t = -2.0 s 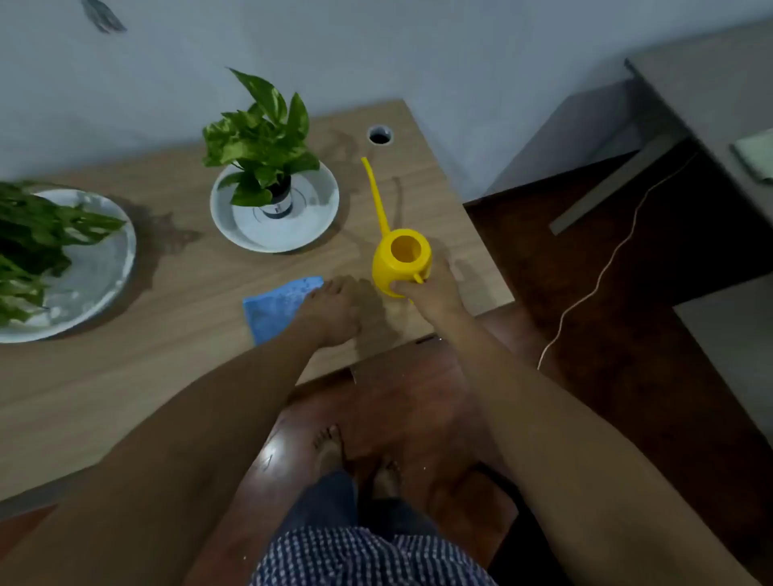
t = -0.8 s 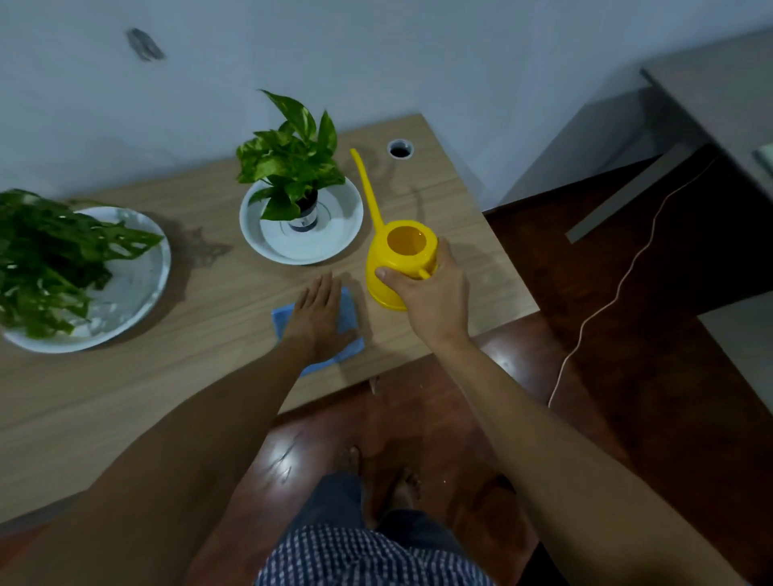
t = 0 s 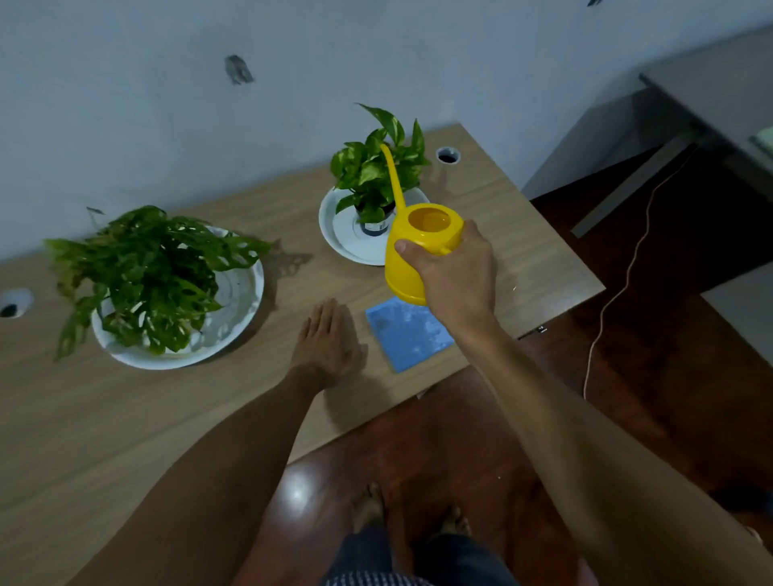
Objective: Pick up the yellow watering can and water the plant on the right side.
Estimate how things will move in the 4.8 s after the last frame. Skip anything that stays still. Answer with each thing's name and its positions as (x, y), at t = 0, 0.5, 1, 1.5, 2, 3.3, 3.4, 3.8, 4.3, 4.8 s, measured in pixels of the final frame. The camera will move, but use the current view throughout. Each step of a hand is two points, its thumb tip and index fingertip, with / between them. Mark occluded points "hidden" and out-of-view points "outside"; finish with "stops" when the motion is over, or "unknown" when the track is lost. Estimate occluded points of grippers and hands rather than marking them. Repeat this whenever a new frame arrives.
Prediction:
yellow watering can: (420, 245) (414, 235) (409, 229) (427, 241) (434, 221) (440, 222) (437, 223) (440, 237) (451, 217) (437, 227)
right hand: (400, 238)/(441, 224) (395, 211)/(441, 207) (389, 204)/(429, 201) (405, 212)/(450, 209) (413, 190)/(461, 185) (418, 190)/(473, 185) (413, 193)/(471, 188) (415, 208)/(475, 206) (428, 187)/(487, 190) (416, 198)/(483, 199)

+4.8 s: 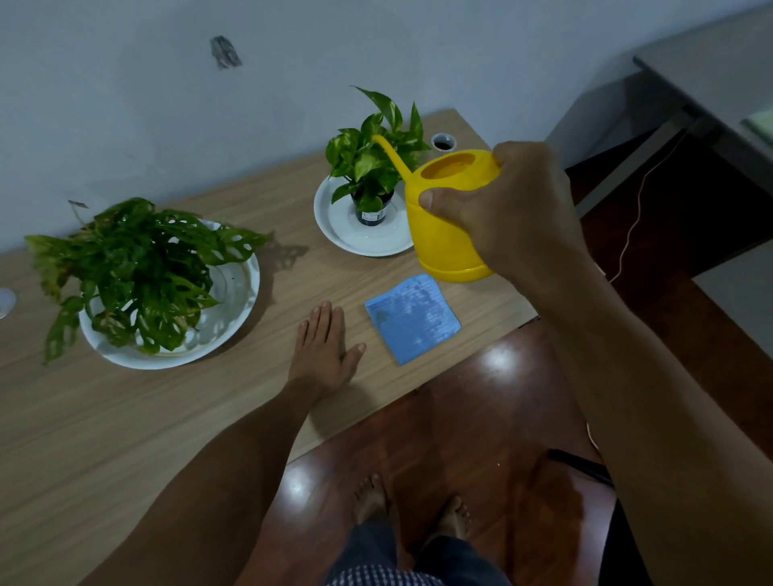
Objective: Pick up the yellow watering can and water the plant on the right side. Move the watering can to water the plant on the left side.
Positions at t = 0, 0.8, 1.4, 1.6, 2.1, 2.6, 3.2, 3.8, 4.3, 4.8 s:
yellow watering can: (448, 213) (431, 237) (253, 304) (206, 329) (177, 357) (196, 336) (149, 333) (208, 332) (166, 316) (170, 342)
left hand: (359, 344)/(334, 309) (339, 356)/(309, 321) (253, 400)/(213, 373) (236, 409)/(196, 384) (236, 412)/(195, 388) stops
right hand: (425, 183)/(497, 182) (403, 213)/(448, 207) (208, 295)/(253, 262) (153, 321)/(207, 284) (116, 356)/(170, 307) (131, 329)/(195, 295) (68, 332)/(154, 282) (143, 334)/(213, 291) (94, 314)/(178, 269) (106, 348)/(169, 299)

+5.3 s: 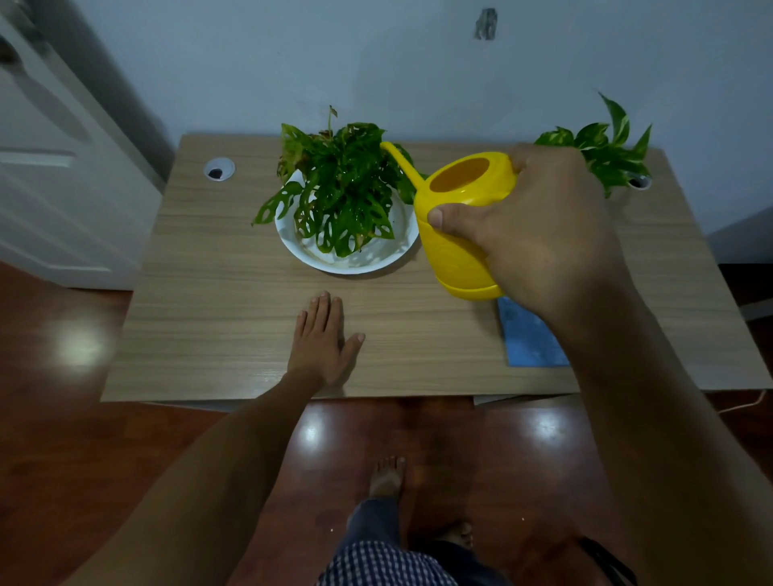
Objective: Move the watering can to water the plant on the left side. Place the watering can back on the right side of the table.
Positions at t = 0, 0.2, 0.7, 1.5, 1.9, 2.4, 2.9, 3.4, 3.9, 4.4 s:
yellow watering can: (463, 222) (452, 211) (428, 209) (465, 221) (442, 243) (444, 229) (534, 250) (670, 302) (682, 309) (669, 314)
left hand: (358, 332)/(332, 298) (358, 332)/(332, 298) (358, 332)/(332, 297) (358, 332)/(332, 297) (358, 333)/(332, 298) (364, 331)/(336, 294) (455, 325)/(428, 282) (591, 336)/(558, 290) (630, 337)/(595, 295) (620, 340)/(591, 300)
right hand: (429, 200)/(476, 185) (418, 188)/(475, 177) (387, 183)/(446, 173) (433, 192)/(478, 185) (415, 222)/(472, 226) (422, 208)/(455, 186) (547, 264)/(593, 223) (702, 312)/(728, 283) (701, 316)/(737, 296) (686, 321)/(722, 304)

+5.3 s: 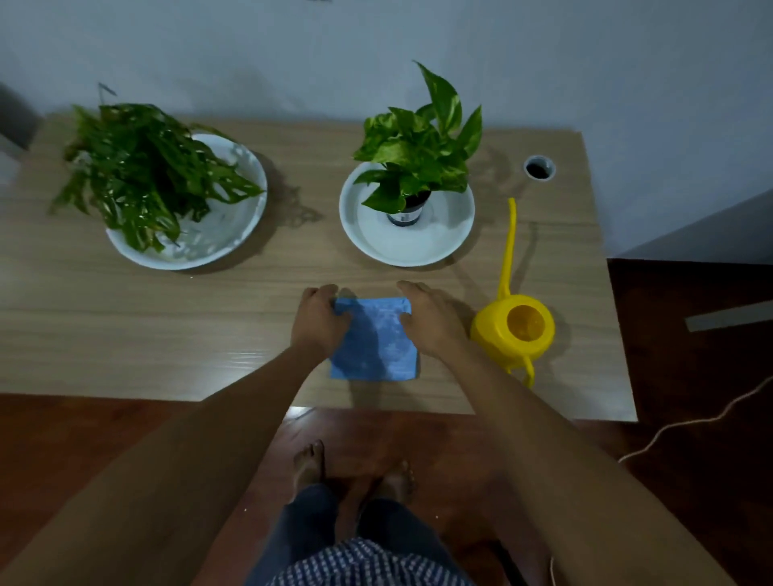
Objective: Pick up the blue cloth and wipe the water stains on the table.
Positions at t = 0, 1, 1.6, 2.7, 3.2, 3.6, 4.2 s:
folded blue cloth: (374, 338) (299, 285) (296, 262) (311, 224) (317, 163) (296, 170) (291, 257)
left hand: (342, 321)/(337, 301) (258, 245)/(262, 249) (235, 273)/(234, 273) (212, 301)/(152, 293) (213, 301)/(153, 292) (214, 301)/(153, 290) (196, 301)/(141, 292)
right hand: (403, 314)/(402, 282) (329, 261)/(334, 247) (299, 270)/(304, 252) (276, 225)/(298, 201) (285, 165)/(309, 146) (261, 197)/(268, 159) (255, 259)/(271, 235)

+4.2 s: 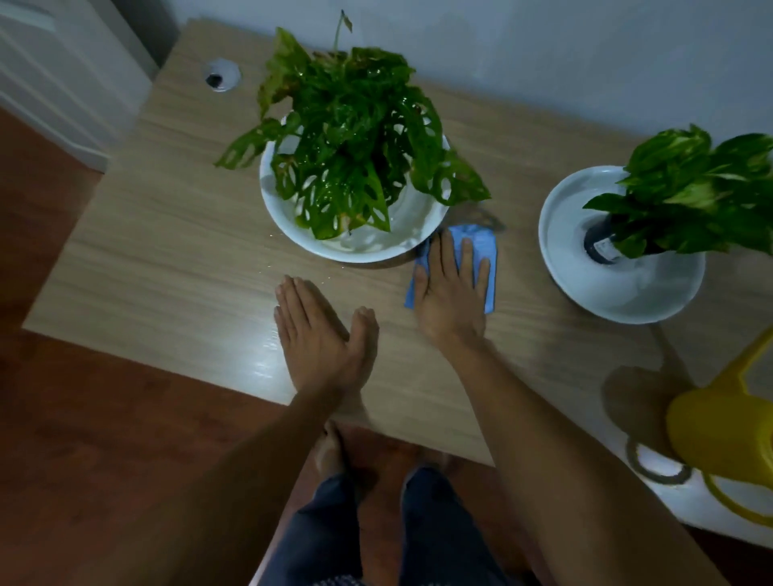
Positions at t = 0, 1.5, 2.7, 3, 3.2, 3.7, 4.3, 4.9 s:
folded blue cloth: (454, 268) (249, 126) (249, 114) (213, 217) (234, 253) (242, 122) (205, 233) (252, 285)
left hand: (359, 308)/(296, 280) (172, 248)/(132, 217) (166, 248)/(133, 216) (156, 254)/(132, 219) (155, 270)/(129, 234) (160, 271)/(129, 236) (153, 275)/(129, 239) (199, 314)/(175, 280)
right hand: (425, 267)/(443, 239) (230, 127)/(262, 105) (221, 116)/(248, 91) (190, 234)/(192, 202) (212, 272)/(214, 235) (207, 118)/(232, 93) (184, 255)/(172, 227) (228, 312)/(222, 276)

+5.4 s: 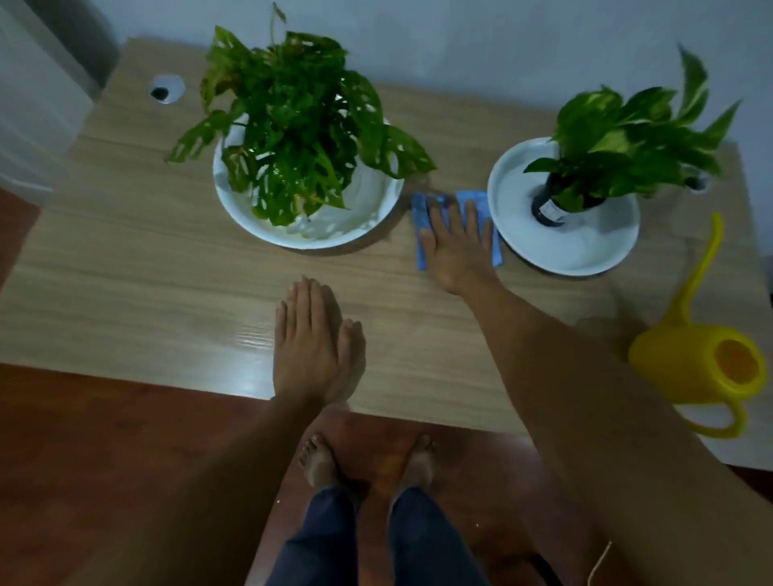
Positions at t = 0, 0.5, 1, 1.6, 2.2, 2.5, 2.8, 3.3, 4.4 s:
folded blue cloth: (455, 228) (519, 302) (602, 314) (535, 319) (414, 305) (530, 327) (419, 346) (449, 379) (556, 361)
left hand: (343, 321)/(311, 283) (481, 329)/(449, 289) (500, 338)/(477, 297) (450, 325)/(419, 287) (346, 352)/(319, 313) (342, 355)/(317, 315) (342, 356)/(317, 316) (427, 318)/(415, 356) (541, 346)/(536, 317)
right hand: (427, 225)/(439, 199) (497, 310)/(499, 275) (579, 294)/(613, 287) (503, 309)/(535, 294) (386, 318)/(401, 281) (505, 324)/(525, 294) (392, 362)/(406, 325) (470, 340)/(432, 343) (599, 347)/(599, 344)

